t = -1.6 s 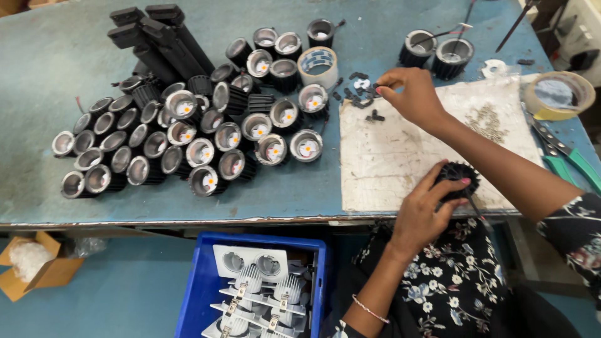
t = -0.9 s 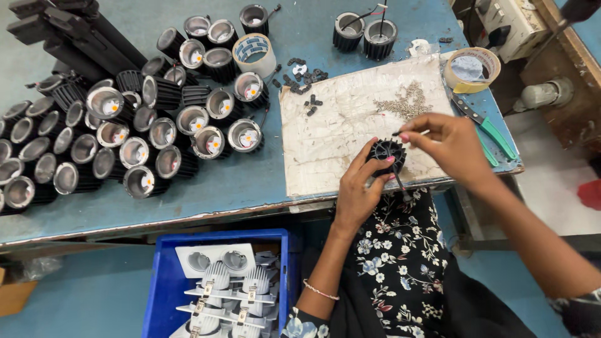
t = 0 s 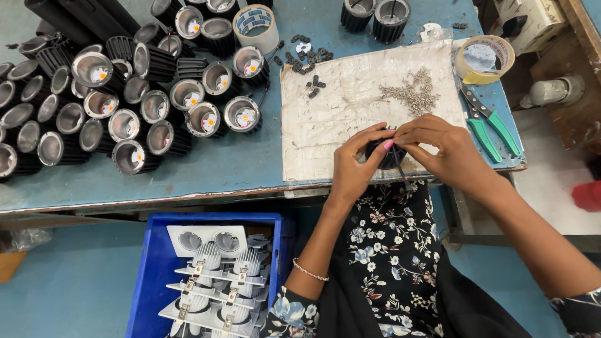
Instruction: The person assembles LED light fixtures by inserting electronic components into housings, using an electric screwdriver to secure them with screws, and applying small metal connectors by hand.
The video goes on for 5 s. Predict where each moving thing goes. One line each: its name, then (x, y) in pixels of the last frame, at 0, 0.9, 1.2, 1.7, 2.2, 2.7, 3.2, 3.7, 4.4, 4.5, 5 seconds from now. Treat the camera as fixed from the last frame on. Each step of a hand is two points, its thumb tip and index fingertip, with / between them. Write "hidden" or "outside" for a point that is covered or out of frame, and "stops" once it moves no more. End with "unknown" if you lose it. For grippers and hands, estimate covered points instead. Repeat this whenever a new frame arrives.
tiny silver screw: hidden hidden hidden hidden hidden hidden (493, 37) (527, 31) (479, 50) (477, 52) (492, 39)
right hand: (403, 150)/(399, 142) (417, 69)/(417, 62) (412, 75)/(417, 71) (418, 72)/(418, 68) (410, 80)/(411, 77) (411, 79)/(414, 77) (497, 40)/(495, 35) (532, 34)/(533, 37) (482, 54)/(485, 48) (478, 57)/(481, 50) outside

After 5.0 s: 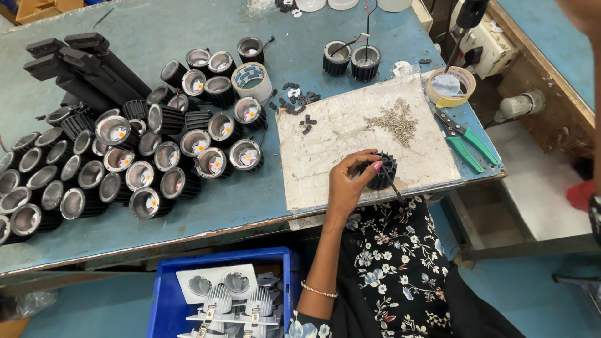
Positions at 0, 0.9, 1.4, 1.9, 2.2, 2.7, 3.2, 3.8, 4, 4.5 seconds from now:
green electric screwdriver: (472, 11) (447, 67) (427, 76) (414, 80) (408, 82) (401, 83) (403, 84) (474, 55) (505, 61) (553, 59)
tiny silver screw: (445, 73) (382, 155) (376, 154) hidden hidden hidden hidden hidden hidden hidden
left hand: (377, 166)/(378, 159) (378, 164)/(377, 156) (378, 163)/(377, 155) (379, 166)/(378, 157) (390, 188)/(378, 161) (386, 183)/(378, 160) (387, 184)/(379, 161) (388, 194)/(379, 164) (356, 145)/(356, 133) (385, 110)/(384, 103)
right hand: (489, 17)/outside (496, 37)/(440, 64) (456, 52)/(418, 71) (437, 54)/(405, 70) (417, 49)/(402, 71) (406, 45)/(395, 61) (417, 48)/(397, 69) (541, 14)/(475, 50) (582, 15)/(502, 50) outside/(538, 72)

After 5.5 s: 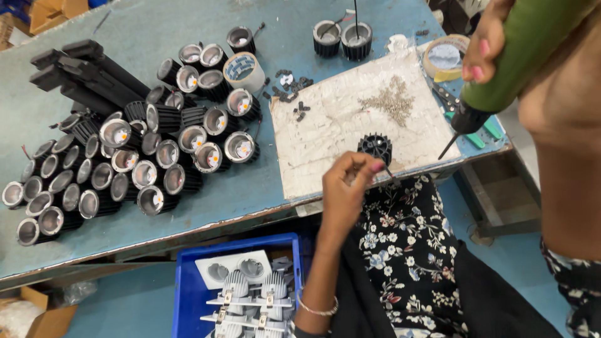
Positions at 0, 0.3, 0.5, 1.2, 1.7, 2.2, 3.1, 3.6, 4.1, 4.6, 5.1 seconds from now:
green electric screwdriver: (521, 52) (494, 82) (477, 92) (477, 94) (510, 67) (502, 79) (470, 56) (448, 52) (431, 53) (415, 51) (404, 53)
tiny silver screw: (381, 162) (397, 181) (396, 184) (393, 184) (403, 169) (411, 167) (387, 148) (371, 131) hidden hidden hidden
left hand: (376, 161)/(377, 163) (390, 189)/(390, 179) (391, 191)/(390, 179) (392, 188)/(388, 182) (377, 171)/(355, 106) (391, 171)/(366, 120) (376, 157)/(375, 147) (379, 159)/(379, 151) (380, 160)/(379, 151) (388, 177)/(374, 155) (388, 175)/(374, 157)
right hand: outside/(508, 52) (588, 63)/(461, 70) (576, 77)/(450, 81) (567, 82)/(451, 89) outside/(502, 53) (589, 7)/(498, 48) (526, 22)/(464, 51) (493, 47)/(432, 55) (460, 51)/(412, 59) (429, 62)/(392, 57) (423, 50)/(388, 62)

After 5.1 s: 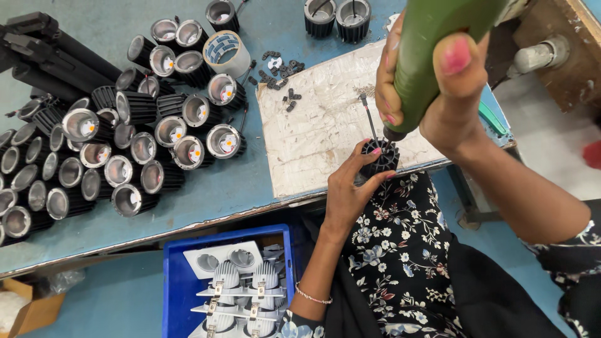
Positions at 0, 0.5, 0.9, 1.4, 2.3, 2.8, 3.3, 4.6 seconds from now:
green electric screwdriver: (427, 52) (431, 52) (418, 53) (434, 54) (407, 63) (403, 57) (402, 50) (410, 75)
left hand: (390, 176)/(375, 156) (390, 174)/(374, 155) (390, 175)/(374, 157) (390, 173)/(371, 152) (393, 172)/(356, 151) (396, 176)/(365, 137) (396, 174)/(368, 138) (396, 178)/(369, 139)
right hand: (459, 54)/(401, 60) (481, 28)/(403, 55) (457, 33)/(389, 59) (527, 14)/(409, 43) (451, 41)/(389, 56) (354, 56)/(376, 62) (360, 55)/(374, 48) (468, 75)/(393, 62)

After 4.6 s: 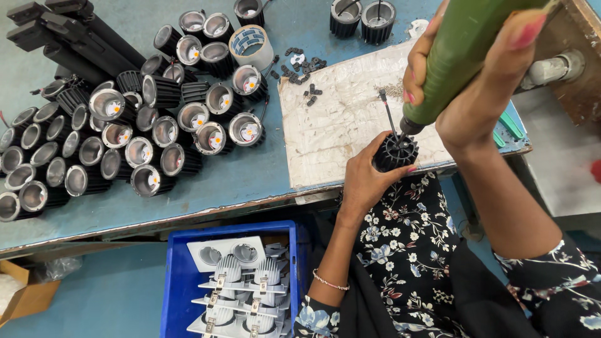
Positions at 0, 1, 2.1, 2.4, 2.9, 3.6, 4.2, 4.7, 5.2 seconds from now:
green electric screwdriver: (455, 56) (436, 53) (440, 49) (431, 46) (430, 40) (538, 21) (532, 34) (466, 35) (453, 51)
left hand: (414, 171)/(389, 133) (414, 165)/(390, 132) (416, 167)/(392, 132) (414, 165)/(391, 131) (412, 161)/(389, 129) (402, 149)/(389, 139) (411, 164)/(385, 131) stops
right hand: (520, 51)/(434, 48) (498, 24)/(413, 54) (506, 32)/(426, 44) (501, 44)/(418, 49) (478, 26)/(412, 49) outside outside/(503, 6) outside/(462, 10) (454, 6)/(436, 30)

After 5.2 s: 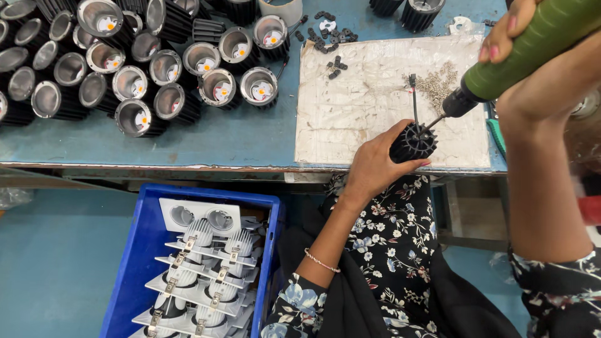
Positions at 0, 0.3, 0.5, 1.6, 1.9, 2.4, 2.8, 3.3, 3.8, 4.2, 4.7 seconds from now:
black finned LED housing with wire: (413, 144) (414, 143) (415, 142) (417, 143) (417, 142) (413, 136) (398, 137) (218, 65) outside hidden hidden
green electric screwdriver: (526, 49) (519, 54) (515, 59) (520, 79) (524, 68) (575, 14) hidden hidden hidden outside outside
black finned LED housing with wire: (385, 5) (385, 5) (385, 5) (385, 5) (385, 5) (385, 5) (385, 5) (385, 5) (385, 5) (385, 5) outside
left hand: (429, 163)/(411, 120) (430, 163)/(410, 119) (431, 163)/(411, 119) (431, 161)/(411, 120) (431, 160)/(410, 119) (431, 155)/(410, 121) (410, 150)/(395, 118) (247, 68)/(211, 39) (220, 15)/outside outside (402, 12)/outside
right hand: outside/(514, 22) (516, 21)/(496, 39) (519, 27)/(492, 51) (495, 19)/(487, 37) (499, 18)/(495, 29) outside unknown

